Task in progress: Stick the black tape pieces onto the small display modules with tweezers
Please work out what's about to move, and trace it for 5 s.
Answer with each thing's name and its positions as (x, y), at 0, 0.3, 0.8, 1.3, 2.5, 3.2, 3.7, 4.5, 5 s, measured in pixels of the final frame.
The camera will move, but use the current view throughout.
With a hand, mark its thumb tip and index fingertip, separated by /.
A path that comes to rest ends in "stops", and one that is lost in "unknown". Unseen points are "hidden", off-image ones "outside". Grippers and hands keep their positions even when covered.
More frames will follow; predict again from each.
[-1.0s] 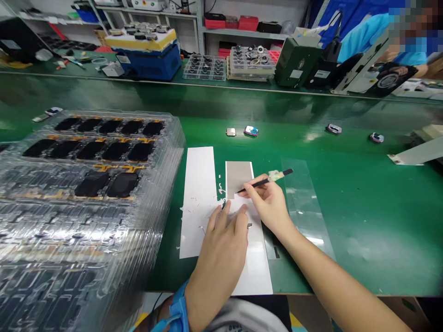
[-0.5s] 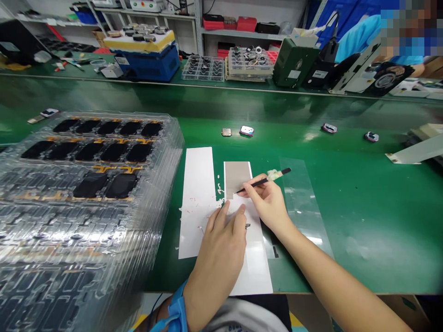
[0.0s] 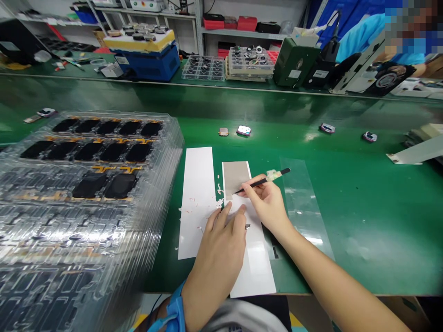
black tweezers with tape wrap: (262, 182) (262, 182) (330, 235) (313, 234) (309, 230) (307, 231) (304, 232) (374, 243) (328, 253)
small display module: hidden hidden (237, 225) (240, 230) (239, 233) (236, 234) (235, 235) (245, 233) (267, 252)
white backing sheet with gray patches: (246, 224) (246, 224) (241, 217) stops
small gray adhesive patch: (229, 196) (229, 198) (246, 225) (242, 232) (242, 234) (239, 236) (238, 236) (246, 235) hidden
left hand: (239, 227)/(246, 223) (239, 228)/(246, 219) (240, 219)/(240, 218) (236, 218)/(243, 224) (236, 224)/(240, 227) (249, 223)/(234, 230) (231, 218)/(235, 231) (244, 226)/(246, 233) (273, 254)/(273, 261)
right hand: (242, 184)/(245, 186) (243, 182)/(246, 186) (294, 225)/(303, 231) (280, 226)/(286, 230) (280, 224)/(284, 227) (276, 226)/(283, 230) (273, 227)/(280, 231) (328, 227)/(337, 228) (297, 251)/(298, 250)

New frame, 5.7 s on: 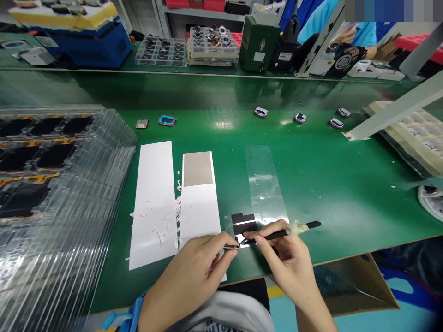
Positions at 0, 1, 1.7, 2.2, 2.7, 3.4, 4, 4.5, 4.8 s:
black tweezers with tape wrap: (281, 233) (289, 259) (270, 241) (273, 242) (272, 243) (271, 247) (273, 241) (271, 246) (287, 229)
small display module: (230, 247) (210, 238) (195, 224) (196, 223) (198, 222) (198, 222) (198, 223) (200, 224) (191, 227)
small black tape piece: (242, 243) (221, 238) (214, 226) (214, 224) (214, 223) (214, 224) (216, 222) (215, 224) hidden
left hand: (233, 250)/(237, 254) (221, 234)/(235, 210) (212, 227)/(218, 193) (211, 227)/(217, 193) (210, 226)/(218, 192) (211, 228)/(219, 194) (211, 226)/(219, 195) (210, 225)/(219, 194) (201, 226)/(211, 199)
right hand: (257, 238)/(258, 238) (256, 242)/(263, 253) (239, 229)/(244, 234) (240, 229)/(245, 234) (238, 229)/(245, 234) (237, 231)/(242, 235) (244, 228)/(249, 233) (235, 232)/(239, 235) (254, 219)/(239, 216)

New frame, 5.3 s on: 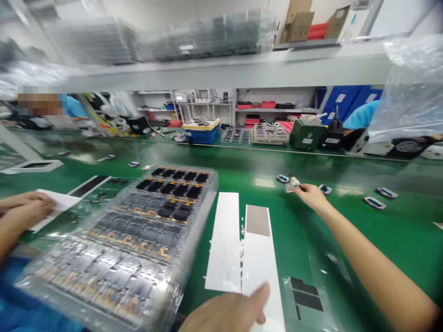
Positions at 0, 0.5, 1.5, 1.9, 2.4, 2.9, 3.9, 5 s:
black tweezers with tape wrap: (296, 183) (298, 188) (281, 298) (270, 296) (265, 291) (271, 250) (274, 261) (272, 235)
small display module: (167, 209) (165, 210) (247, 258) (242, 262) (242, 263) (248, 274) (243, 263) (242, 266)
left hand: (250, 328)/(261, 274) (173, 205)/(167, 206) (250, 256)/(252, 267) (248, 259)/(252, 266) (248, 261)/(254, 265) (254, 265)/(255, 275) (246, 259)/(244, 263) (247, 259)/(243, 265)
right hand: (286, 186)/(288, 187) (289, 190)/(296, 195) (267, 264)/(262, 263) (263, 262)/(254, 253) (259, 258)/(251, 254) (256, 246)/(261, 254) (251, 256)/(251, 267) (265, 238)/(260, 252)

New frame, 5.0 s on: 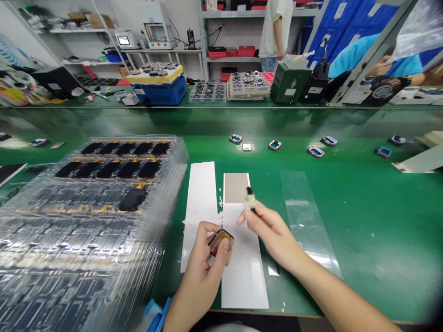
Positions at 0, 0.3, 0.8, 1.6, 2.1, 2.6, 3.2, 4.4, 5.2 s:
black tweezers with tape wrap: (252, 205) (279, 182) (275, 188) (341, 193) (318, 246) (310, 245) (309, 250) (345, 248) (326, 261)
small display module: (220, 243) (242, 236) (255, 228) (240, 222) (238, 241) (238, 240) (240, 241) (253, 251) (269, 264)
small gray adhesive patch: hidden (244, 201) (244, 201) (272, 206) (251, 237) (247, 237) (243, 241) hidden hidden
left hand: (225, 235)/(221, 241) (243, 239)/(248, 233) (249, 229)/(255, 221) (245, 218)/(247, 219) (245, 235)/(242, 235) (243, 235)/(241, 235) (236, 233)/(241, 235) (254, 250)/(255, 250) (271, 264)/(273, 268)
right hand: (244, 210)/(239, 225) (264, 184)/(263, 191) (253, 192)/(257, 194) (305, 194)/(311, 198) (288, 237)/(293, 237) (282, 237)/(287, 237) (275, 241)/(282, 244) (311, 246)/(316, 245) (299, 263)/(299, 260)

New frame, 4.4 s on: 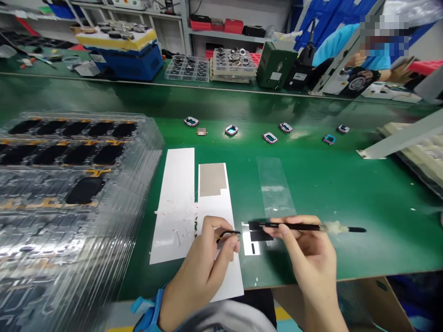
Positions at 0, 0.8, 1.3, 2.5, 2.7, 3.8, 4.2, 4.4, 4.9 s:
black tweezers with tape wrap: (311, 227) (295, 239) (311, 240) (305, 260) (298, 253) (294, 250) (292, 255) (293, 255) (300, 246)
small display module: (228, 236) (247, 246) (246, 248) (229, 230) (226, 226) (226, 224) (225, 223) (225, 223) (224, 227)
small black tape piece: hidden (256, 244) (264, 243) (232, 234) (230, 231) (229, 226) (228, 226) (229, 225) hidden
left hand: (229, 235)/(231, 235) (246, 247)/(248, 250) (247, 248)/(252, 253) (231, 233)/(243, 208) (230, 234)/(239, 204) (227, 230)/(237, 201) stops
right hand: (283, 227)/(287, 226) (272, 243)/(272, 240) (286, 238)/(290, 237) (265, 244)/(275, 249) (260, 237)/(271, 242) (256, 236)/(267, 241) (253, 239)/(263, 242) (254, 239)/(264, 242) (270, 234)/(275, 235)

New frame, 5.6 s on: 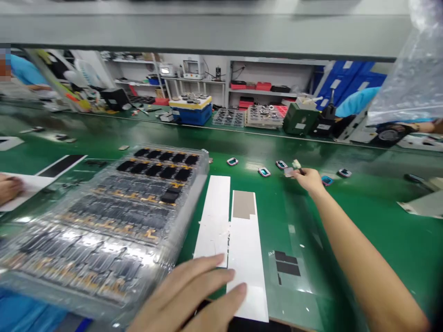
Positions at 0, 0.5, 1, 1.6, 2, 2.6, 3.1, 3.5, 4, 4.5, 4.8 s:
black tweezers with tape wrap: (298, 168) (295, 193) (306, 268) (263, 262) (271, 235) (275, 237) (272, 233) (273, 240) (273, 243) (270, 241) (276, 212)
small display module: (170, 196) (172, 193) (228, 246) (238, 242) (231, 237) (239, 246) stops
right hand: (287, 170)/(290, 170) (290, 193)/(290, 190) (272, 242)/(269, 230) (254, 238)/(249, 234) (260, 224)/(258, 228) (247, 235)/(247, 241) (244, 237)/(248, 248) (243, 241)/(249, 247) (245, 239)/(251, 248) (244, 239)/(251, 248) (269, 219)/(263, 232)

